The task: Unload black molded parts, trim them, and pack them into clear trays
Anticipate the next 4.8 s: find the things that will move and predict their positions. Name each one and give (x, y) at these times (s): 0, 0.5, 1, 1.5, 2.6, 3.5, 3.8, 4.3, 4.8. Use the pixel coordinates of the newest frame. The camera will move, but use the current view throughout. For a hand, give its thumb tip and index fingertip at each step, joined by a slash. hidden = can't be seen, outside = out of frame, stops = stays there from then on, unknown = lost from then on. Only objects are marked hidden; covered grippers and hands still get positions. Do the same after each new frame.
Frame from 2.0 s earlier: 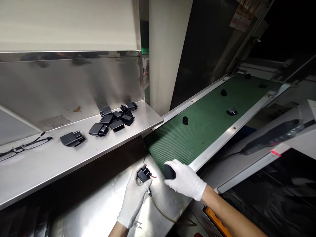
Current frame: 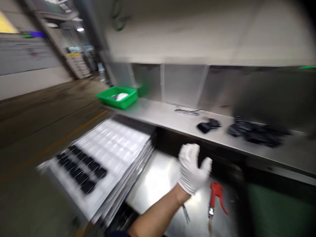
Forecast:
black molded part: hidden hidden outside hidden (99, 204) stops
left hand: (206, 161)/(196, 147) outside outside (91, 226)/(96, 221) (84, 220)/(88, 219) (90, 218)/(93, 215) (95, 207)/(96, 208) (93, 211)/(96, 206) (97, 206)/(96, 204)

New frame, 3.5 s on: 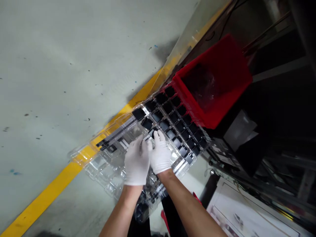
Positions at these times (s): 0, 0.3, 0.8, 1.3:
left hand: (143, 142)/(143, 136) (143, 125)/(142, 126) (139, 130)/(141, 122) (146, 125)/(141, 121)
right hand: (150, 141)/(155, 131) (154, 154)/(155, 144) (151, 137)/(150, 129) (153, 147)/(150, 136)

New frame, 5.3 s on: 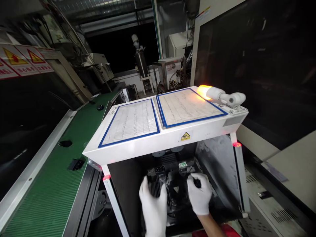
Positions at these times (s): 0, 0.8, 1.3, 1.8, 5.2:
left hand: (161, 183)/(146, 177) (164, 163)/(166, 164) outside unknown

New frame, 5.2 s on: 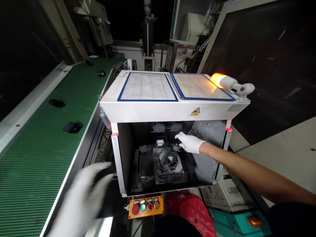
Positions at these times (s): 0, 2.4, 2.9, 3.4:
right hand: (181, 144)/(176, 138) outside outside unknown

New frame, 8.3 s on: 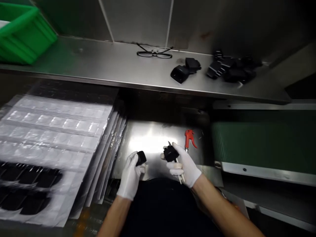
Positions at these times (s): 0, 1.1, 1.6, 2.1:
black molded part: hidden (170, 179) (171, 176) (175, 167)
black molded part: (141, 158) (150, 157) stops
slim trimming knife: hidden (178, 192) (181, 194) (174, 159)
left hand: (141, 157)/(140, 154) (161, 170)/(170, 165) (162, 172)/(169, 164) (160, 165)/(160, 156)

